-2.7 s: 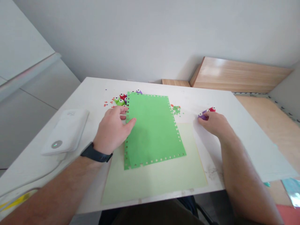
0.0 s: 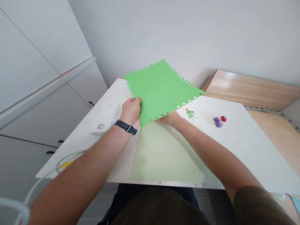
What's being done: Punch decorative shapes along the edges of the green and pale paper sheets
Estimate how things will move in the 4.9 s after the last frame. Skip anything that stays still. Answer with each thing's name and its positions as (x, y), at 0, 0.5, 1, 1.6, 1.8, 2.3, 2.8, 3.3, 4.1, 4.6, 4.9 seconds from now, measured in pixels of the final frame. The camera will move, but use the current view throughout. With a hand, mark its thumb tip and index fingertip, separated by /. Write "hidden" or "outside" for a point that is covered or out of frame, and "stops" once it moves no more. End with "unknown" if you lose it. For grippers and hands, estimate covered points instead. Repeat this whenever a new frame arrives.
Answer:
green paper sheet with punched edges: (162, 91) (163, 97) (167, 101) (166, 100) (165, 99) (165, 99) (168, 97) (168, 96) stops
purple craft punch with eyes: hidden hidden hidden (197, 121) (196, 123) (195, 124) (194, 126) stops
left hand: (143, 98)/(144, 98) (146, 98)/(145, 98) (149, 100)/(148, 100) (147, 101)/(145, 100) (147, 101)/(144, 100) (147, 101)/(144, 100) (148, 102)/(146, 100) stops

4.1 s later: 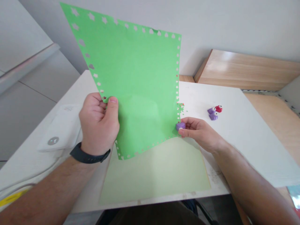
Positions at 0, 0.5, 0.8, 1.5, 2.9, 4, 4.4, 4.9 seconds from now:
purple craft punch with eyes: (180, 126) (181, 126) (180, 127) (181, 127) (186, 118) (189, 111) (189, 110) (189, 113)
right hand: (179, 132)/(179, 127) (179, 131)/(179, 126) (178, 133)/(179, 128) (178, 132)/(179, 127) (185, 121)/(183, 117) (187, 116)/(190, 105) (188, 115)/(189, 106) (188, 115)/(189, 112)

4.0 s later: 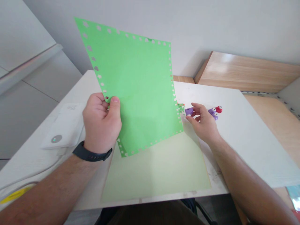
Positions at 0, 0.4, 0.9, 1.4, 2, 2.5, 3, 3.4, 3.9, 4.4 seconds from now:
green paper sheet with punched edges: (139, 91) (138, 92) (137, 91) (135, 89) (135, 89) (135, 88) (135, 87) (135, 87) (135, 86) (134, 85)
purple craft punch with eyes: (189, 112) (189, 110) (189, 113) (184, 119) (185, 119) (184, 120) stops
right hand: (188, 116)/(190, 106) (189, 115)/(189, 107) (189, 115)/(189, 112) (185, 122)/(182, 116) (186, 120)/(184, 117) (185, 122)/(183, 118) stops

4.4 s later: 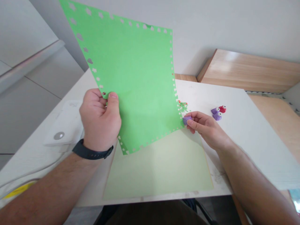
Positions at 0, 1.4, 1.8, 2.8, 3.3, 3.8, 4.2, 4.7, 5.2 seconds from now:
green paper sheet with punched edges: (136, 82) (136, 81) (136, 81) (136, 79) (135, 78) (138, 77) stops
right hand: (187, 122)/(185, 118) (186, 123)/(185, 118) (186, 122)/(185, 119) (186, 124)/(185, 119) (185, 124)/(184, 119) (184, 127)/(183, 121) stops

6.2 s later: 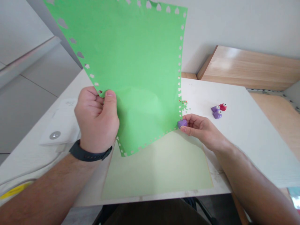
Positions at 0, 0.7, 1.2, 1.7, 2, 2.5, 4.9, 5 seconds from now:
green paper sheet with punched edges: (136, 72) (135, 72) (135, 72) (135, 72) (135, 72) (135, 72) (132, 79) (132, 80)
purple craft punch with eyes: (182, 124) (183, 123) (183, 123) (182, 124) (183, 123) (183, 123) (189, 113) (190, 111)
right hand: (181, 128)/(181, 123) (181, 128)/(181, 122) (182, 128)/(181, 122) (181, 128)/(180, 122) (180, 128)/(181, 122) (181, 126)/(181, 122) (188, 115)/(186, 111) (189, 113)/(188, 107)

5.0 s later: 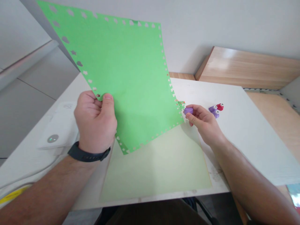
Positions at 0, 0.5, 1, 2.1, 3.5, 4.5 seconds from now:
right hand: (186, 114)/(186, 108) (188, 114)/(188, 103) (189, 115)/(187, 104) (194, 107)/(189, 106) (198, 106)/(186, 112) (192, 113)/(189, 114)

